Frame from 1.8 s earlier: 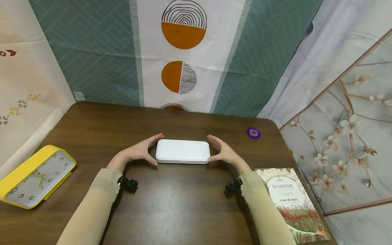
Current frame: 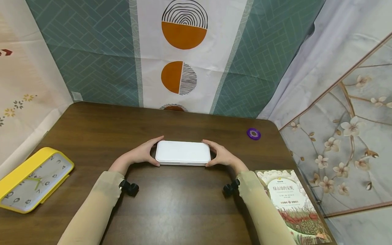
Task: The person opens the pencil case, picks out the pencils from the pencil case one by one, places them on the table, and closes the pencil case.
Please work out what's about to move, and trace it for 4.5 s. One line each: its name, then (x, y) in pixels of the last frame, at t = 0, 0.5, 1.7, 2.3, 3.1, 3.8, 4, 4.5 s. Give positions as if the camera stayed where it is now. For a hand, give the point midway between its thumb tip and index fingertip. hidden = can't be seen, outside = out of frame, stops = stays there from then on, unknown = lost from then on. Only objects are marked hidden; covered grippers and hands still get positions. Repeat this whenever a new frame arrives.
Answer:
white pencil case: (183, 153) (183, 153) (183, 152) (183, 150) (184, 147) stops
right hand: (202, 153) (203, 152) (206, 150) (208, 141) (207, 130) (206, 126) stops

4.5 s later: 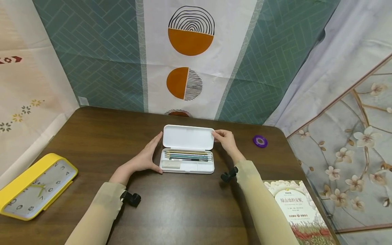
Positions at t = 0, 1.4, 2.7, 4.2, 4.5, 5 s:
right hand: (210, 133) (210, 133) (212, 130) (190, 156) stops

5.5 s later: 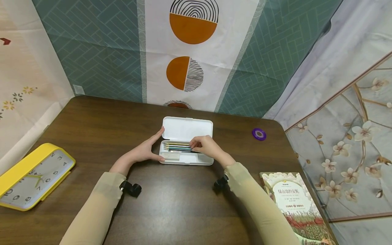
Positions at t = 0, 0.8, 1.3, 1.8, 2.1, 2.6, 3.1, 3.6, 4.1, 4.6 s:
green pencil: (186, 148) (186, 149) (186, 150) (187, 143) (190, 133) (214, 125) (224, 136) (225, 143) (224, 146) (224, 147)
right hand: (189, 149) (187, 149) (187, 149) (189, 141) (195, 132) (217, 127) (224, 134) (223, 141) (222, 143) (221, 144)

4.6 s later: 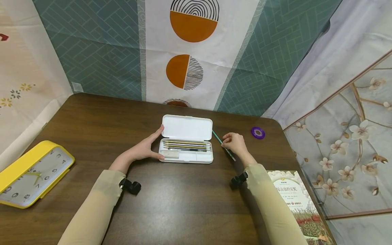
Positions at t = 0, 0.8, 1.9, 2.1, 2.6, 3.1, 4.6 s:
right hand: (220, 142) (217, 129) (188, 141) (188, 143) stops

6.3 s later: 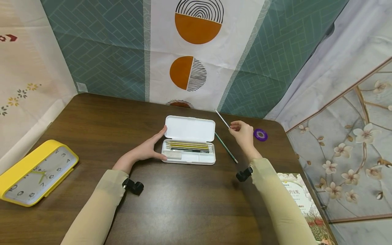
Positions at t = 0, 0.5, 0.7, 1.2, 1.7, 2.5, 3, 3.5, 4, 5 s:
silver pencil: (228, 127) (229, 137) (229, 138) (228, 142) stops
right hand: (229, 126) (228, 135) (227, 137) (226, 140) (225, 140) (224, 132) (204, 131) (192, 140) (189, 143) (189, 145)

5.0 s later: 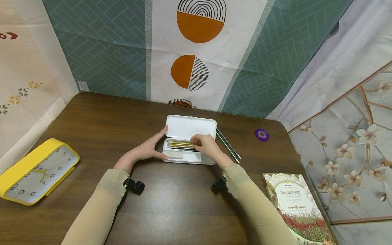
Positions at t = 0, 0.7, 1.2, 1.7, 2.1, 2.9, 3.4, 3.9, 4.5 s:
yellow pencil: (189, 145) (189, 145) (189, 145) (189, 145) (189, 145) (196, 132) (219, 121) (232, 128) (231, 137)
right hand: (190, 144) (190, 144) (189, 145) (188, 145) (188, 144) (197, 133) (219, 122) (230, 127) (229, 134)

